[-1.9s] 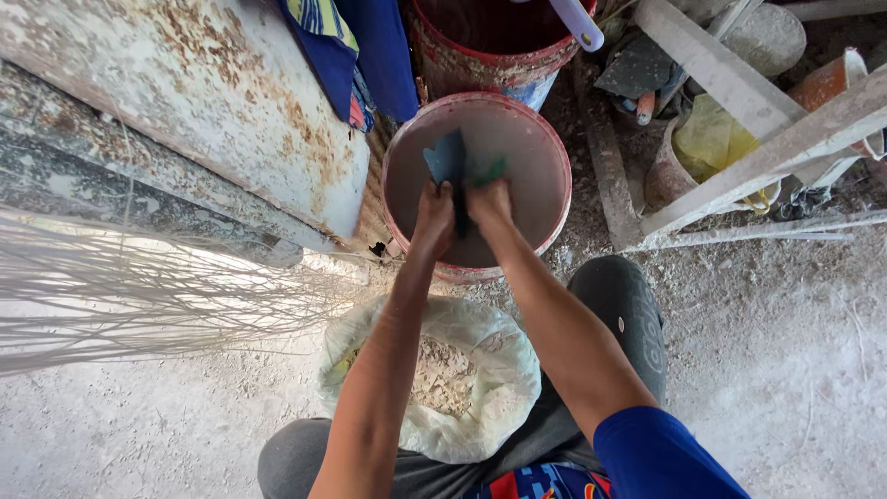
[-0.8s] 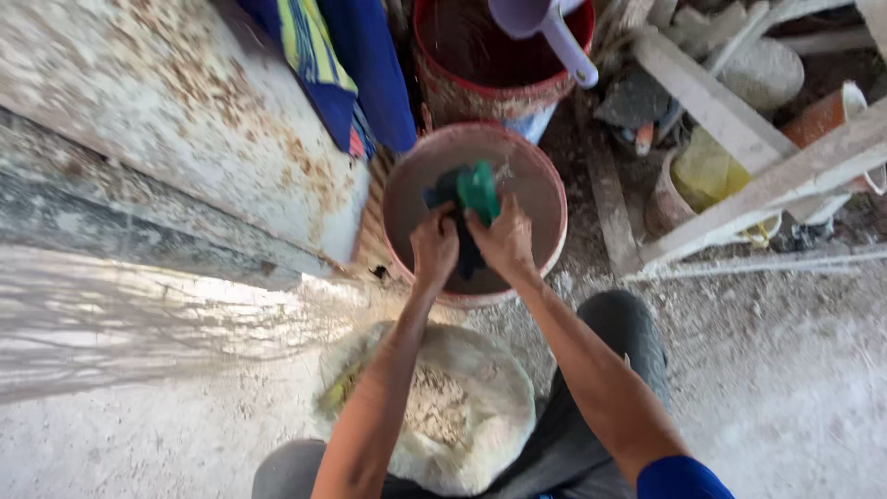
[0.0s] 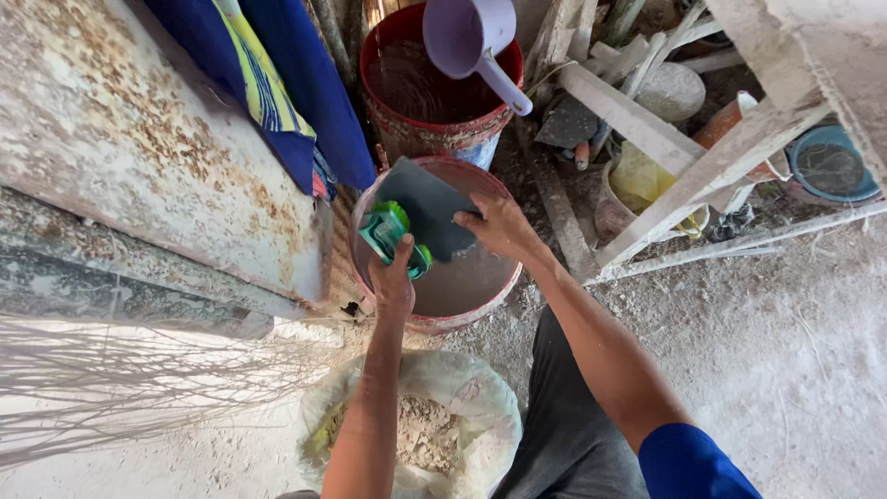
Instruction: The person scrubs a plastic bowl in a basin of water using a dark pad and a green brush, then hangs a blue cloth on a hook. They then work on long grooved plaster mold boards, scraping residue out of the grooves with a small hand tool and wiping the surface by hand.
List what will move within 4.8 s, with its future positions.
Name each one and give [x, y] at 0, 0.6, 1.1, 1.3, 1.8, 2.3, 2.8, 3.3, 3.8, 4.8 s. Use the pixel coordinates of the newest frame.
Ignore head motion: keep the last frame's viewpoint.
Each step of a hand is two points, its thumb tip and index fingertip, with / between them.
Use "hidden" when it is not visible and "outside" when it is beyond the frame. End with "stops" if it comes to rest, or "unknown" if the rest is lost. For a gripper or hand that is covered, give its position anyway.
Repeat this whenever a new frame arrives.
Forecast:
dark flat scraper sheet: [427, 205] [420, 155] [446, 161] [443, 156] [444, 183] [436, 152] [414, 190] [443, 99] outside outside
green scrub brush: [392, 238] [404, 231] [416, 227] [419, 229] [415, 227] [401, 246] [392, 282] [383, 265] [419, 81] [504, 159]
left hand: [405, 240]/[402, 233] [417, 236]/[411, 231] [435, 237]/[415, 241] [439, 242]/[418, 228] [436, 240]/[408, 239] [429, 242]/[403, 241] [434, 246]/[409, 252] [445, 215]/[399, 228] outside outside
right hand: [455, 216]/[471, 213] [458, 189]/[458, 174] [479, 171]/[498, 179] [480, 172]/[499, 179] [473, 195]/[486, 194] [466, 185]/[476, 176] [459, 214]/[463, 218] [512, 140]/[520, 149] outside outside

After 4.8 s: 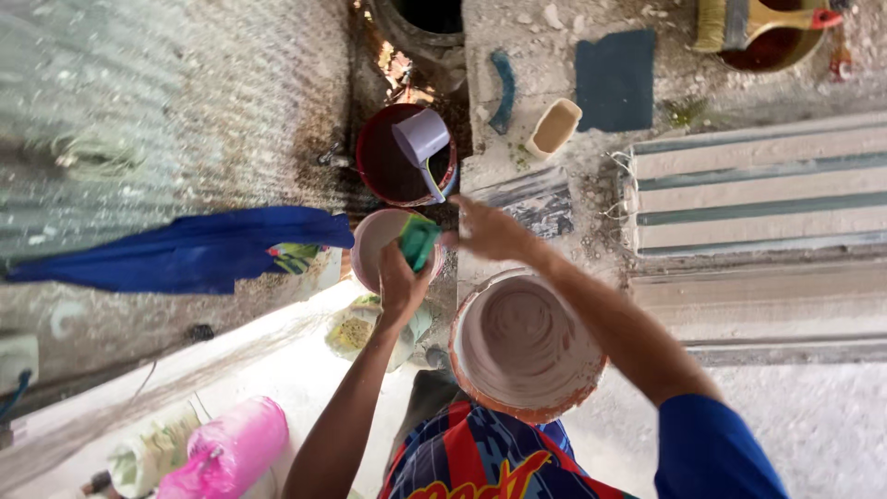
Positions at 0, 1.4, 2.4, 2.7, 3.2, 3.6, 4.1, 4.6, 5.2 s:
green scrub brush: [417, 241] [396, 284] hidden hidden hidden hidden hidden hidden hidden
blue patterned cloth: [201, 252] [201, 252] [201, 252] [201, 252] [201, 252] [201, 252] [201, 252] [219, 285] [231, 293]
left hand: [433, 255]/[402, 231] [345, 472]/[319, 452] [342, 158]/[324, 143] [342, 146]/[326, 149] [332, 143]/[326, 162] [329, 138]/[329, 162] [332, 264]/[331, 254] [256, 322]/[259, 308] [285, 318]/[303, 302]
right hand: [438, 236]/[446, 196] [398, 292]/[411, 286] [403, 371]/[411, 387] [414, 372]/[421, 384] [419, 375]/[425, 388] [417, 371]/[423, 381] [314, 269]/[321, 266] [277, 332]/[289, 330] [258, 347]/[274, 335]

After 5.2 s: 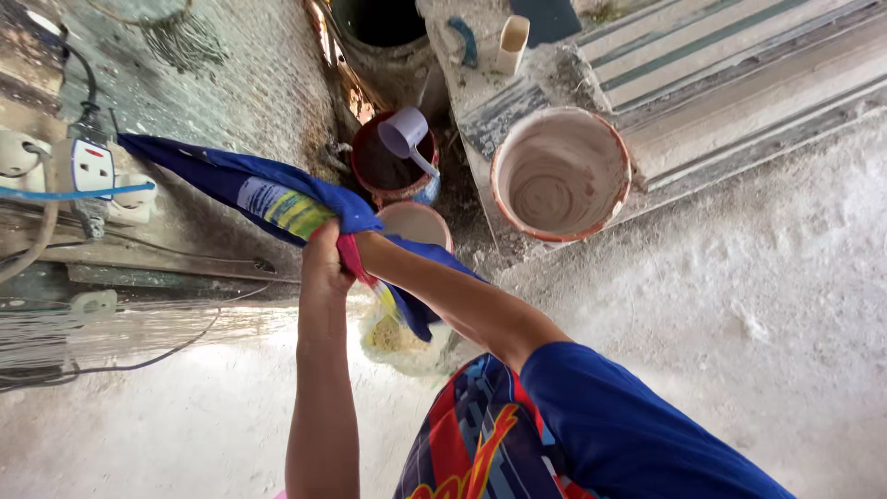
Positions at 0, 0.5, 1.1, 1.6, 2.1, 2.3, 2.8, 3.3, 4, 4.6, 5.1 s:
blue patterned cloth: [284, 205] [283, 172] [333, 223] [292, 191] [300, 166] [267, 171] [254, 187] [288, 182] [264, 180] [273, 202] [258, 192]
left hand: [339, 203]/[349, 200] [283, 221]/[318, 180] [378, 217]/[393, 215] [300, 166]/[311, 170] [261, 131]/[292, 167] [250, 137]/[285, 165] [307, 155]/[278, 168] [334, 200]/[313, 203] [350, 217]/[349, 219] [350, 219]/[346, 221] [365, 227]/[350, 219]
right hand: [317, 253]/[326, 251] [349, 154]/[306, 172] [320, 173]/[345, 177] [301, 196]/[308, 207] [297, 167]/[305, 173] [299, 185]/[310, 181] [287, 193]/[300, 175] [310, 219]/[314, 230] [281, 175]/[294, 169] [295, 194]/[296, 210] [297, 202]/[300, 212]

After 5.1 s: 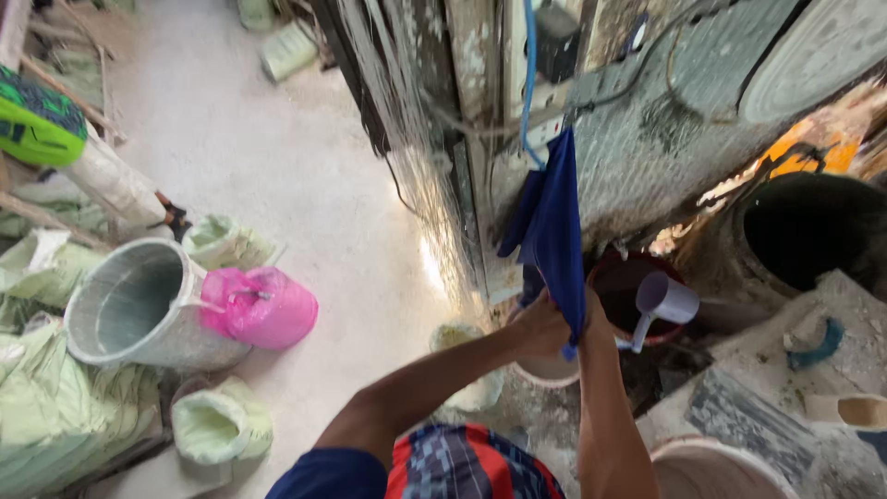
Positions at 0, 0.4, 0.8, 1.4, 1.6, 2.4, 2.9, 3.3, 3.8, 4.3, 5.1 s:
blue patterned cloth: [554, 236] [566, 236] [561, 227] [570, 228] [562, 223] [560, 237] [562, 250] [561, 256] [562, 254] [568, 260] [561, 265]
left hand: [558, 341]/[560, 323] [559, 251]/[580, 269] [582, 296]/[569, 311] [579, 293]/[580, 254] [582, 276]/[576, 263] [594, 286]/[598, 285] [547, 256]/[577, 260] [540, 238]/[581, 249] [568, 279]/[590, 277] [560, 314]/[567, 281] [564, 267]/[573, 265]
right hand: [558, 269]/[549, 274] [562, 261]/[585, 265] [558, 248]/[566, 251] [583, 265]/[568, 257] [577, 270]/[587, 260] [586, 265]/[587, 268] [539, 278]/[580, 278] [590, 278]/[566, 279] [589, 258]/[589, 263] [533, 282]/[577, 276] [601, 286]/[567, 275]

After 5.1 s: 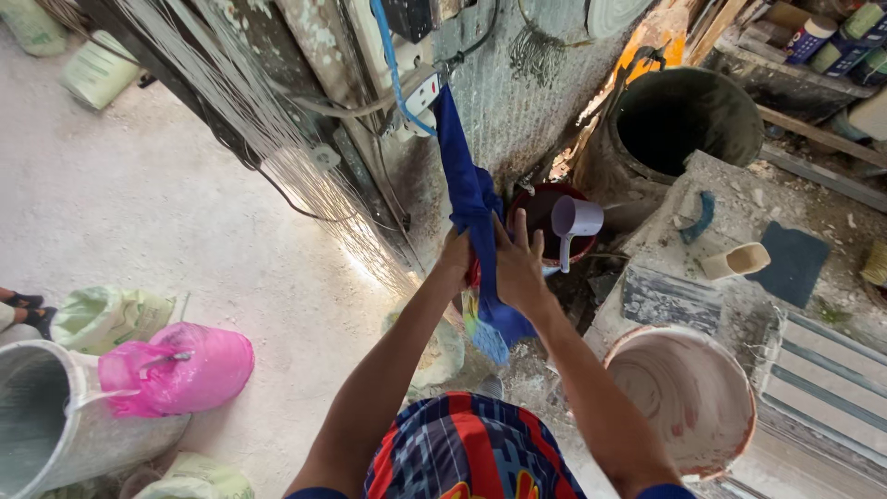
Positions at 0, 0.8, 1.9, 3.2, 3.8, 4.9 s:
blue patterned cloth: [474, 215] [454, 215] [451, 230] stops
plaster-coated orange bucket: [682, 402] [682, 402] [682, 402] [653, 341] outside outside
left hand: [476, 216]/[484, 212] [490, 221]/[508, 223] [488, 453]/[485, 432] [645, 411]/[635, 395] outside outside
right hand: [513, 223]/[482, 223] [557, 239]/[497, 215] outside outside outside outside

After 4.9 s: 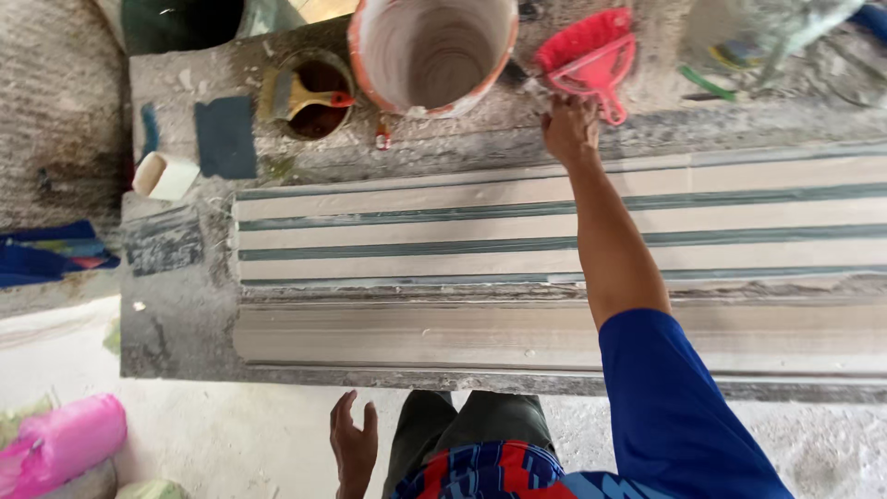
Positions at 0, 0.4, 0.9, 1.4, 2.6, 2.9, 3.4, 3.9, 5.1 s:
small metal putty knife: [528, 85] [536, 88] [340, 346] [234, 400] [171, 383] [150, 387] [91, 354] [94, 350] [191, 395]
left hand: [370, 404]/[353, 391] [359, 438]/[341, 428] [330, 380]/[314, 366] [321, 365]/[318, 345] [247, 336]/[259, 327] [243, 370]/[255, 362] [197, 395]/[218, 386] [133, 386]/[161, 374] [297, 352]/[304, 339]
right hand: [538, 109]/[551, 90] [557, 104]/[565, 103] [395, 357]/[394, 334] [338, 376]/[337, 359] [263, 361]/[245, 345] [242, 354]/[224, 337] [150, 329]/[130, 319] [165, 306]/[163, 296] [304, 350]/[294, 326]

